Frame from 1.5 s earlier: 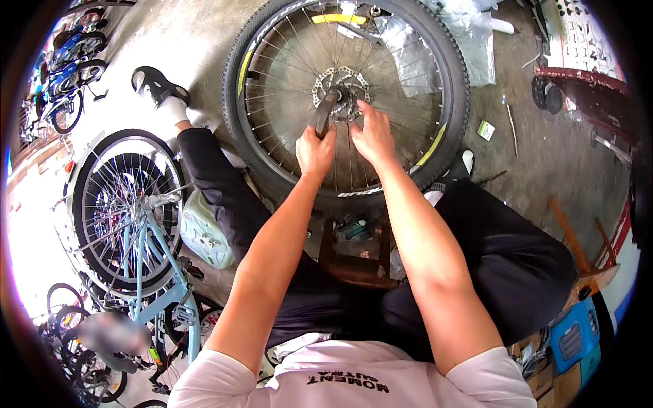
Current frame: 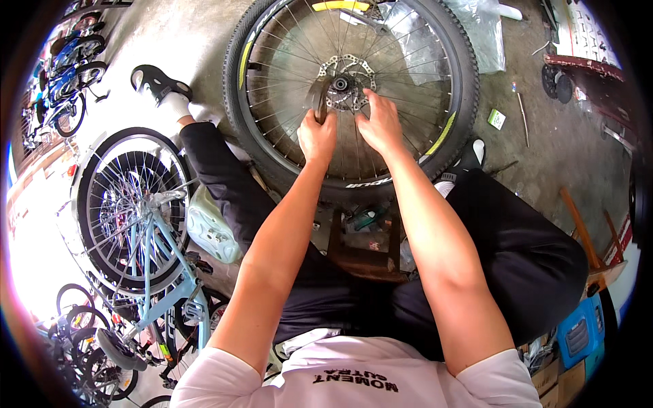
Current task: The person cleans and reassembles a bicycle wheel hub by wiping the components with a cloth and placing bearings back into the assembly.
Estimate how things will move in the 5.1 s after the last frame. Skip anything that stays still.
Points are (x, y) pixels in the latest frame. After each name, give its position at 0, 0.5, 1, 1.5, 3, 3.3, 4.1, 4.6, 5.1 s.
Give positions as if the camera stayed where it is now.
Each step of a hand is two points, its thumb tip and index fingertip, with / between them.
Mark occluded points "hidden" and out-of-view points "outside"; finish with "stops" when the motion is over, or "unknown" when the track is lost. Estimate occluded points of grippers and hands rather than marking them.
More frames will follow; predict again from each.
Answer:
claw hammer: (320, 101) (327, 100) (332, 96) (330, 101) (331, 96) (334, 100) (321, 96) (335, 96) (325, 106)

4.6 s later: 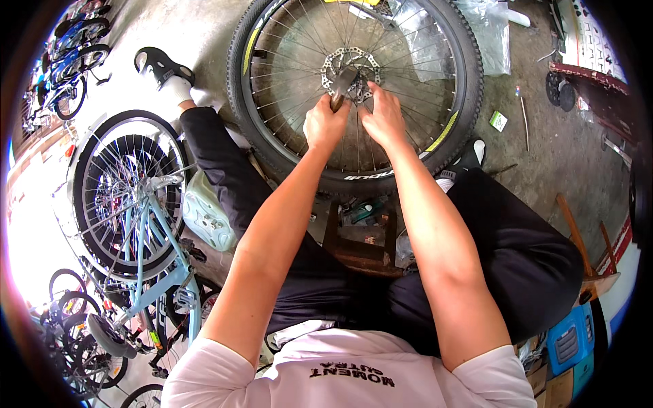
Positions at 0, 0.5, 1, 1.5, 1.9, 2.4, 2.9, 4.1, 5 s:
claw hammer: (341, 89) (330, 99) (328, 86) (341, 91) (332, 98) (331, 88) (341, 91) (334, 86) (331, 93)

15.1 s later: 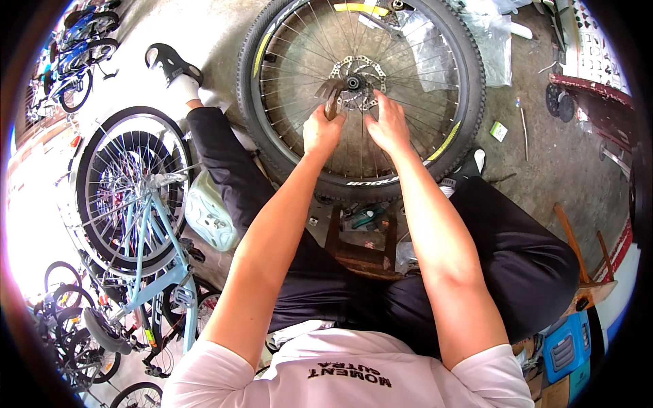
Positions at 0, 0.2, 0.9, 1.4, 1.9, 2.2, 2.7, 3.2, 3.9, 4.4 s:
claw hammer: (333, 97) (334, 90) (343, 99) (344, 94) (344, 89) (341, 85) (342, 86) (343, 91) (344, 98) (349, 96)
left hand: (342, 114)/(333, 117) (346, 106)/(334, 109) (350, 116)/(336, 118) (352, 110)/(338, 110) (352, 106)/(339, 105) (352, 103)/(337, 102) (354, 103)/(338, 104) (353, 108)/(340, 107) (352, 113)/(339, 117) (356, 110)/(345, 111)

